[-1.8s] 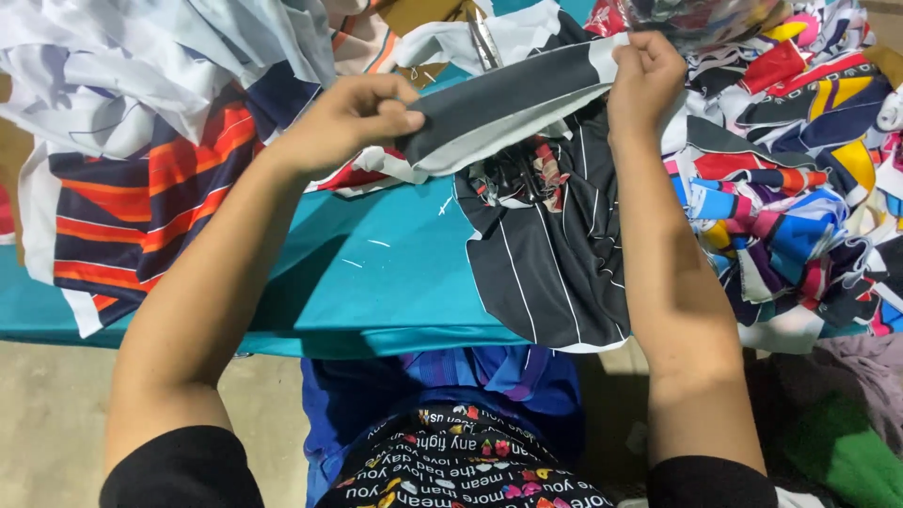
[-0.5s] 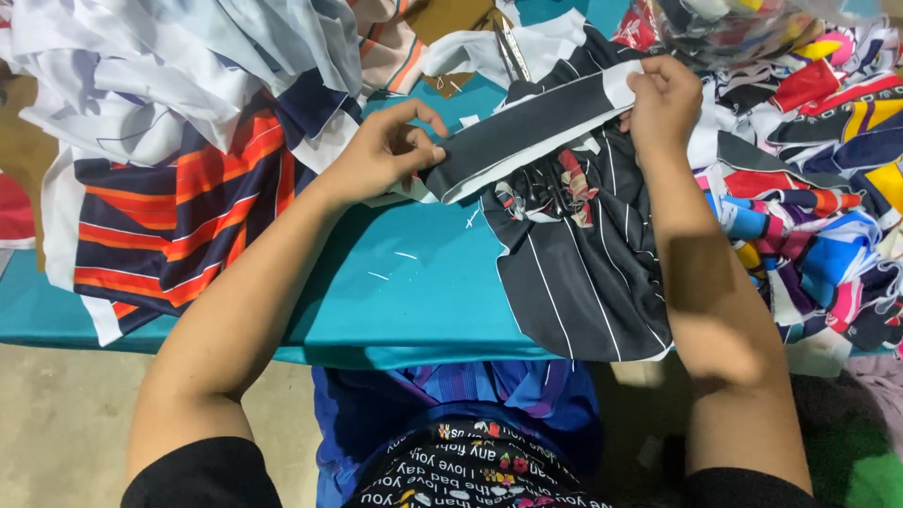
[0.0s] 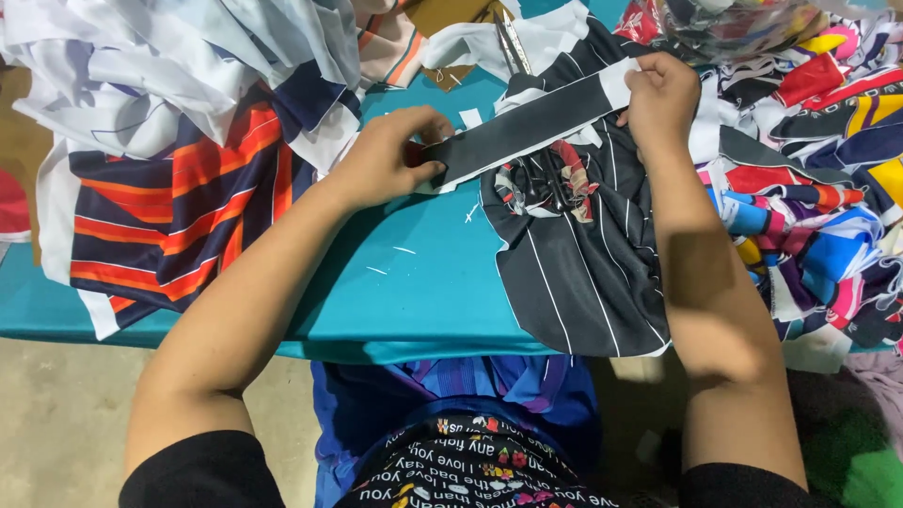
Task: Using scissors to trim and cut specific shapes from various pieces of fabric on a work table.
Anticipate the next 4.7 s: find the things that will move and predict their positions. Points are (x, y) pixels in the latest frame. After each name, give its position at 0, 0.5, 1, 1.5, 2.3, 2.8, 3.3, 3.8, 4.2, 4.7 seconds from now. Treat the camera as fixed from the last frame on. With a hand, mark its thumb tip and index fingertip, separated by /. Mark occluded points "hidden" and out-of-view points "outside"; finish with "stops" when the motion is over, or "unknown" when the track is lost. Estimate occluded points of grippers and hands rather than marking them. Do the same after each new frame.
dark gray fabric strip with white edges: (529, 126) (533, 124) (529, 121) (534, 122) (484, 150) (493, 148) (486, 143) (467, 145) (465, 125) (464, 116)
left hand: (437, 167)/(449, 138) (446, 166)/(442, 152) (443, 151)/(433, 126) (443, 159)/(444, 140) (454, 148)/(454, 136) (452, 170)/(455, 147) (440, 150)/(450, 127) (430, 152)/(448, 120) (418, 119)/(426, 93) (419, 107)/(423, 107)
right hand: (631, 74)/(624, 74) (638, 77)/(627, 69) (638, 66)/(642, 56) (631, 49)/(629, 42) (504, 171)/(502, 140) (568, 105)/(547, 43) (528, 88)/(537, 41) (499, 138)/(494, 127) (505, 118)/(500, 112) (513, 114)/(506, 109)

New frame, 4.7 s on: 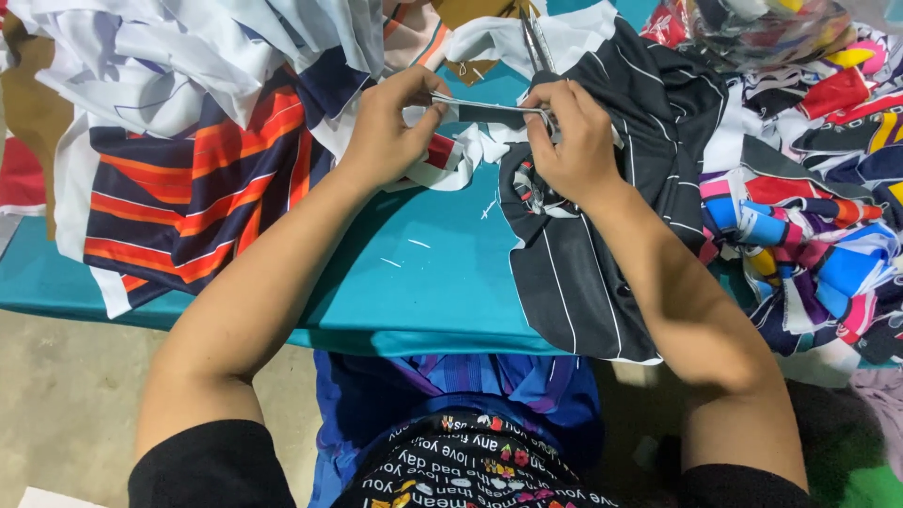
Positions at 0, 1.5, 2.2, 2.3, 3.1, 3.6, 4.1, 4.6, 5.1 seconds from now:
dark gray fabric strip with white edges: (487, 111) (487, 138) (477, 148) (476, 149) (483, 151) (490, 147) (497, 133) (495, 132) (489, 127)
left hand: (443, 100)/(447, 100) (456, 118)/(447, 96) (488, 144)/(474, 130) (484, 134)/(477, 131) (488, 146)/(482, 109) (462, 123)/(451, 122) (456, 122)/(447, 105) (452, 109)/(447, 109) (429, 94)/(432, 100)
right hand: (536, 112)/(530, 107) (515, 124)/(523, 105) (487, 149)/(490, 129) (486, 150)/(489, 128) (482, 148)/(493, 132) (507, 132)/(513, 126) (542, 127)/(536, 118) (541, 127)/(535, 119) (529, 129)/(534, 117)

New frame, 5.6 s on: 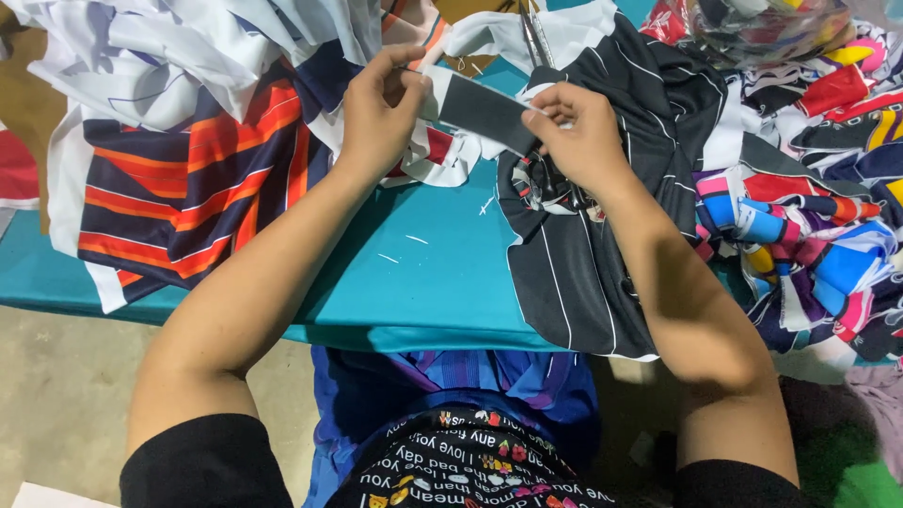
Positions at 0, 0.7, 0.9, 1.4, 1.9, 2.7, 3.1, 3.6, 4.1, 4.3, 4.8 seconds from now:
dark gray fabric strip with white edges: (480, 109) (492, 107) (495, 120) (485, 136) (477, 140) (484, 131) (483, 136) (483, 144) (484, 133) (483, 138) (483, 150)
left hand: (421, 76)/(428, 53) (430, 87)/(423, 84) (444, 100)/(439, 93) (466, 119)/(464, 105) (497, 160)/(485, 116) (462, 117)/(486, 80) (473, 133)/(485, 116) (465, 138)/(474, 127) (466, 134)/(473, 123) (461, 146)/(468, 132) (473, 153)/(482, 148)
right hand: (527, 115)/(528, 113) (542, 94)/(542, 92) (536, 101)/(539, 99) (499, 129)/(503, 113) (483, 143)/(499, 130) (495, 139)/(492, 130) (497, 136)/(495, 129) (496, 148)/(491, 139) (504, 136)/(498, 131) stops

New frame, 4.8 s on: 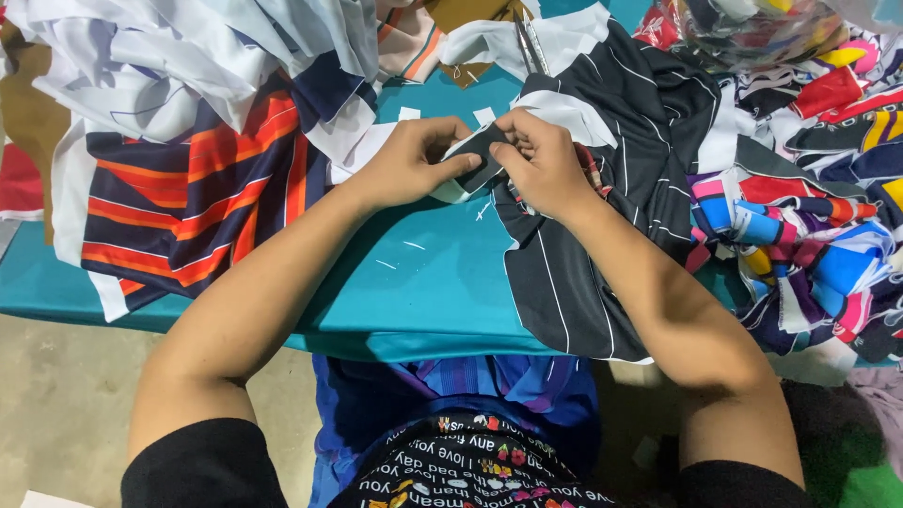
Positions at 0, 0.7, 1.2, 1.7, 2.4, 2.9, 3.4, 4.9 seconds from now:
dark gray fabric strip with white edges: (477, 157) (482, 159) (482, 149) (479, 149) (478, 150) (475, 149) (481, 141) (543, 92)
left hand: (467, 160)/(476, 154) (472, 155)/(479, 158) (474, 152)/(480, 158) (466, 139)/(488, 147) (462, 139)/(469, 127) (464, 141)/(462, 127) (474, 152)/(482, 127) (542, 86)/(535, 100)
right hand: (496, 143)/(489, 143) (493, 140)/(480, 139) (488, 144)/(485, 136) (492, 150)/(485, 141) (493, 144)/(477, 133) (489, 152)/(470, 139) (483, 153)/(484, 135) (550, 96)/(556, 100)

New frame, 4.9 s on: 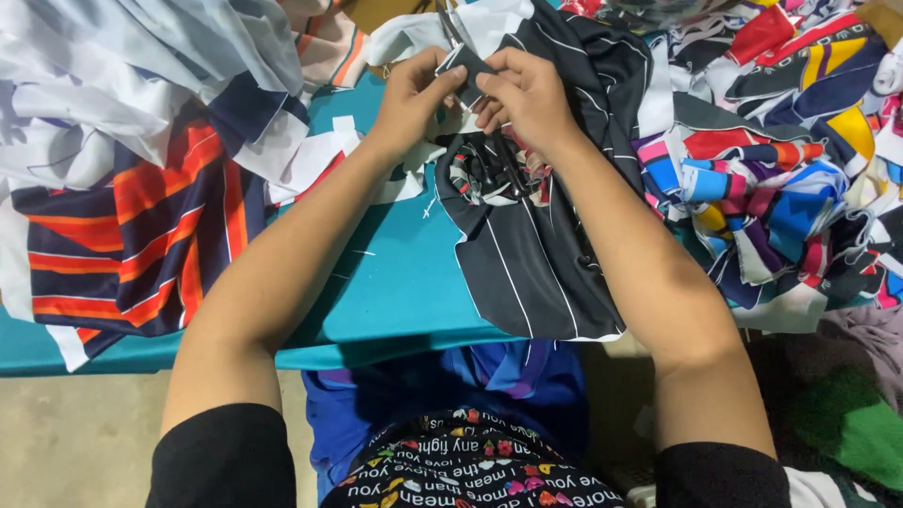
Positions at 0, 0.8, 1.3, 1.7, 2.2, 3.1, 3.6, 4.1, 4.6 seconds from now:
dark gray fabric strip with white edges: (467, 75) (466, 86) (391, 99) (398, 116) (398, 116) (381, 95) (410, 111) (396, 102) (398, 102)
black pinstriped fabric with white border: (547, 190) (547, 190) (547, 190) (547, 190) (534, 181) (530, 177) (514, 177) stops
left hand: (461, 69)/(459, 84) (475, 79)/(468, 80) (398, 92)/(404, 84) (405, 106)/(404, 109) (404, 108)/(404, 108) (389, 82)/(391, 85) (419, 102)/(420, 100) (401, 86)/(409, 81) (402, 87)/(410, 82)
right hand: (476, 78)/(484, 81) (480, 82)/(484, 71) (496, 113)/(496, 106) (496, 107)/(480, 60) (471, 69)/(507, 85) (436, 176)/(427, 134) (524, 153)/(532, 137) (492, 152)/(495, 121) (467, 164)/(496, 107)

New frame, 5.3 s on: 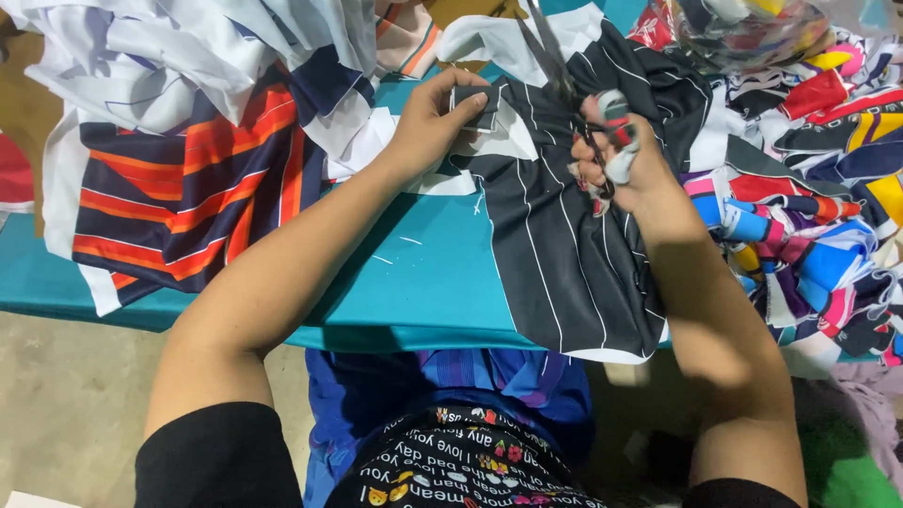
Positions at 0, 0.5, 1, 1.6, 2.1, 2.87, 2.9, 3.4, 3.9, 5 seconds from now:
dark gray fabric strip with white edges: (474, 107) (458, 92) (450, 77) (455, 83) (454, 87) (450, 85) (449, 87) (444, 78) (407, 46) (415, 51)
large scissors with cloth-wrapped handles: (569, 92) (581, 86) (525, 104) (536, 94) (547, 131) (629, 49) (613, 58) (511, 111) (491, 127) (478, 138)
black pinstriped fabric with white border: (590, 198) (590, 198) (590, 198) (590, 198) (596, 193) (606, 162) (607, 163) (607, 151) stops
left hand: (485, 93)/(489, 91) (467, 78)/(476, 74) (456, 64)/(461, 60) (459, 70)/(466, 65) (457, 71)/(464, 73) (455, 74)/(462, 69) (454, 74)/(461, 68) (452, 75)/(455, 67) (411, 42)/(410, 38) (428, 65)/(415, 43)
right hand: (590, 107)/(603, 138) (558, 136)/(567, 84) (574, 160)/(504, 128) (501, 151)/(528, 93) (561, 209)/(583, 172) (583, 75)/(613, 44) (570, 82)/(597, 55) (533, 126)/(494, 131) (507, 170)/(480, 142) (489, 181)/(470, 163)

